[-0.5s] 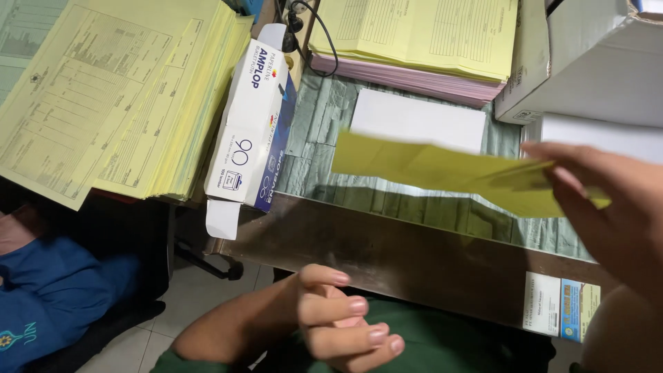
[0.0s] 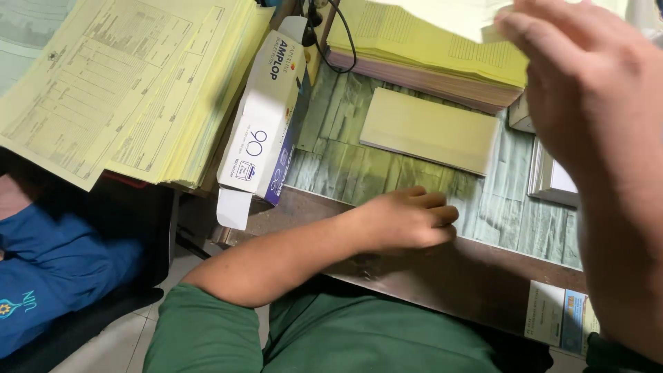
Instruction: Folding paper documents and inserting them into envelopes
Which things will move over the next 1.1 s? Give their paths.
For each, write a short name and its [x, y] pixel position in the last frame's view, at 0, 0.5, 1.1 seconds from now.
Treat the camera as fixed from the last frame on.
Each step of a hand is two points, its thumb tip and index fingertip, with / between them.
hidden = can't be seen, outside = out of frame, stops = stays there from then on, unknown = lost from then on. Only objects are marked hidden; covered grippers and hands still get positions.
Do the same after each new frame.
yellow printed form sheet: [456, 15] [447, 26] [433, 17]
right hand: [536, 24]/[500, 21] [469, 66]/[448, 58] [446, 78]/[428, 58]

